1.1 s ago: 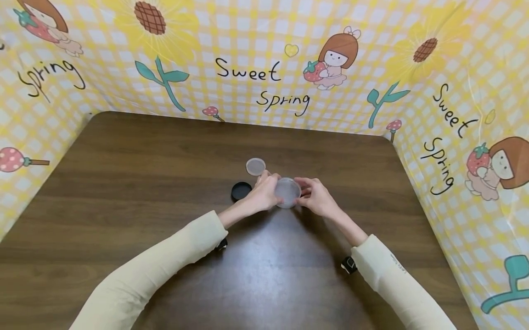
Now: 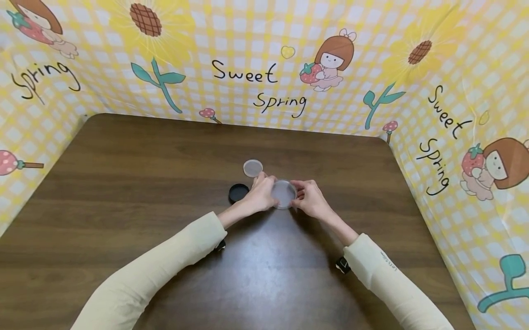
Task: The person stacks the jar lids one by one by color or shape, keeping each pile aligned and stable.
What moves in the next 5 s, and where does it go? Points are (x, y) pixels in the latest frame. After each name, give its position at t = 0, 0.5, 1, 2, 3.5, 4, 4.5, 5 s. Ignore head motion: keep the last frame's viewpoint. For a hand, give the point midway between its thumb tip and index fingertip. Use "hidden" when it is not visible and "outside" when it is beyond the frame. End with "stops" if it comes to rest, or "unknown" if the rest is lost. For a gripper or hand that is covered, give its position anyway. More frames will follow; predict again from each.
small translucent lid: (253, 168) (253, 168) (253, 168) (253, 168) (253, 165) (258, 166) (273, 175) (282, 187)
left hand: (269, 193) (268, 192) (268, 187) (238, 163) (243, 165) (248, 167) (262, 175) (273, 186)
right hand: (282, 193) (281, 192) (281, 191) (256, 168) (248, 166) (253, 167) (266, 176) (278, 186)

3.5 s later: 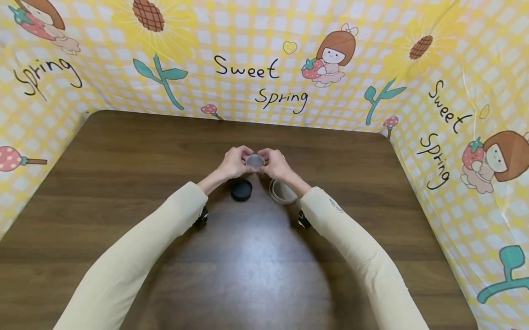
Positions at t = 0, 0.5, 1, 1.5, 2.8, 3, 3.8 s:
small translucent lid: (255, 161) (260, 162) (275, 171) (284, 182) (287, 187) stops
left hand: (245, 161) (250, 163) (265, 171) (275, 182) (276, 186) stops
right hand: (250, 162) (255, 163) (269, 172) (280, 182) stops

